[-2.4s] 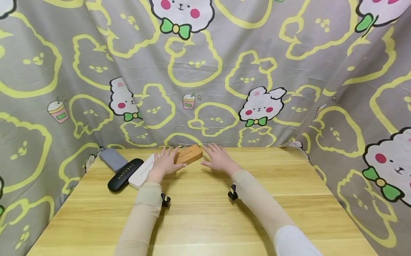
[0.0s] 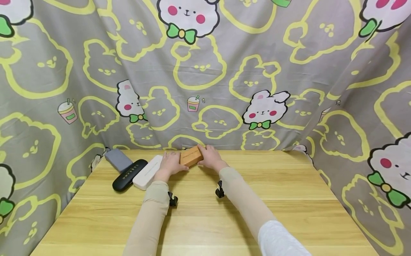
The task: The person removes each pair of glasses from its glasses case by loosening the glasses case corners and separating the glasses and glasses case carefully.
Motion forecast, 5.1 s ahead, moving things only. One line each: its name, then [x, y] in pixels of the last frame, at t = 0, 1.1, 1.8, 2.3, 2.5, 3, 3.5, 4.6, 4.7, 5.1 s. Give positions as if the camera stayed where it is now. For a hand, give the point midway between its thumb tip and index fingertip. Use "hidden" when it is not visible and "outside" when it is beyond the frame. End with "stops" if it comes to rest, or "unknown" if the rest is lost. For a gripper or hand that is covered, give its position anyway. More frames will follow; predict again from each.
orange wood-grain glasses case: [191, 156] [196, 156] [207, 159] [216, 160] [221, 160] [234, 164] [248, 167] [270, 178] [272, 179] [279, 185]
left hand: [184, 160] [189, 160] [199, 163] [209, 164] [214, 165] [228, 167] [241, 170] [261, 179] [263, 181] [271, 187]
right hand: [197, 154] [204, 155] [214, 158] [224, 160] [228, 160] [243, 164] [258, 167] [280, 179] [282, 180] [290, 186]

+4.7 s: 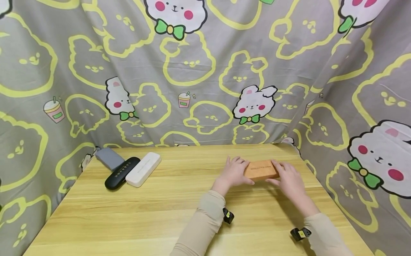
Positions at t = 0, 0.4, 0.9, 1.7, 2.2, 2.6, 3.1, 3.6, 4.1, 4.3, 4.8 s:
orange wood-grain glasses case: [261, 170] [268, 175] [275, 179] [280, 182] stops
left hand: [253, 173] [261, 178] [267, 182] [272, 184] [272, 184] [268, 184] stops
right hand: [270, 171] [278, 176] [285, 180] [289, 185] stops

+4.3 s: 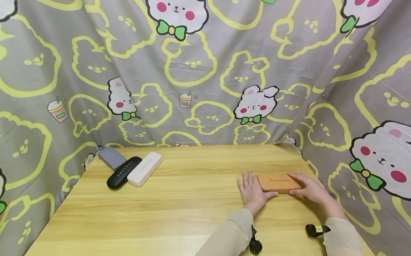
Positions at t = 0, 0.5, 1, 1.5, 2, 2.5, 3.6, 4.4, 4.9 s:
right hand: [290, 183] [290, 183] [291, 182] [291, 180] [293, 176] [293, 175] [291, 166] [292, 165] [297, 172]

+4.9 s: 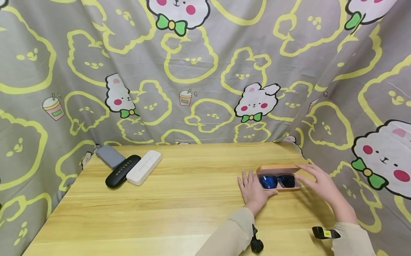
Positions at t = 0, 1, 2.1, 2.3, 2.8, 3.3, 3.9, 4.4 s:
black sunglasses with blue lenses: [278, 181] [278, 181] [279, 181] [279, 181] [279, 181] [281, 180] [284, 177] [286, 177]
right hand: [299, 171] [290, 180] [288, 180] [288, 180] [288, 180] [289, 180] [293, 178] [296, 178]

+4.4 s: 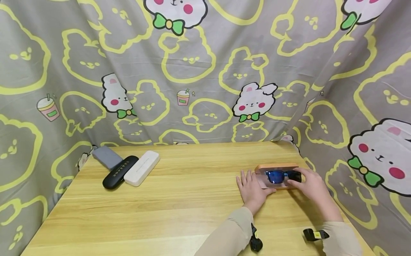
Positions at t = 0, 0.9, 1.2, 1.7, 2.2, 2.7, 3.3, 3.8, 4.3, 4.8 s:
black sunglasses with blue lenses: [284, 176] [295, 181] [297, 185] [297, 192] [295, 195] [294, 197] [292, 199] stops
right hand: [294, 177] [303, 182] [307, 186] [306, 193] [305, 196] [302, 198] [300, 200] stops

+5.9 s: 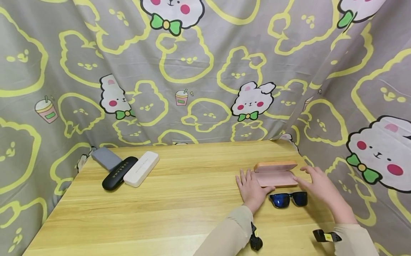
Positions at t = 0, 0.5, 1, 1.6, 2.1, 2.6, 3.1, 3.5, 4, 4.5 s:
right hand: [300, 175] [297, 160] [295, 157] [293, 158] [291, 160] [289, 163] [290, 165] [290, 168] stops

